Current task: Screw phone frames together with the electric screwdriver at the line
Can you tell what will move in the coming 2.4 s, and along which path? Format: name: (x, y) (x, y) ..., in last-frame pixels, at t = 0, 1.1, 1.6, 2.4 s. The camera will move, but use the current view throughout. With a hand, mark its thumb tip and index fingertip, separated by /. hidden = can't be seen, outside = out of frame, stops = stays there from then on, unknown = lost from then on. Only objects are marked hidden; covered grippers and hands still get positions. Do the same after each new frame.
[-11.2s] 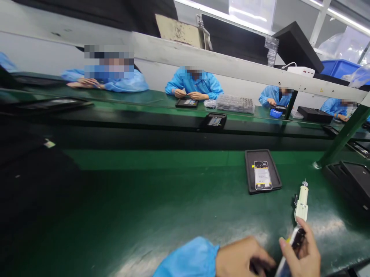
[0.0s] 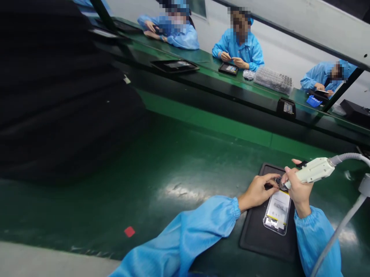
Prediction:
white electric screwdriver: (312, 171) (303, 158) (299, 158) (344, 192)
left hand: (278, 190)/(281, 177) (273, 198)/(274, 180) (273, 198)/(273, 182) (273, 195)/(273, 180)
right hand: (286, 168)/(295, 160) (282, 155)/(290, 152) (279, 156)/(287, 153) (313, 174)/(319, 168)

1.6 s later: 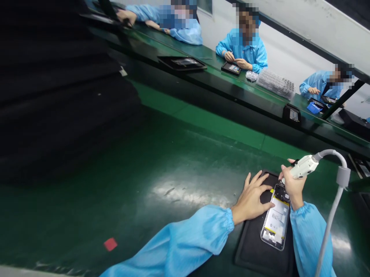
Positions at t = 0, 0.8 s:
white electric screwdriver: (302, 168) (348, 208)
right hand: (282, 164)/(289, 162) (317, 187)/(322, 180)

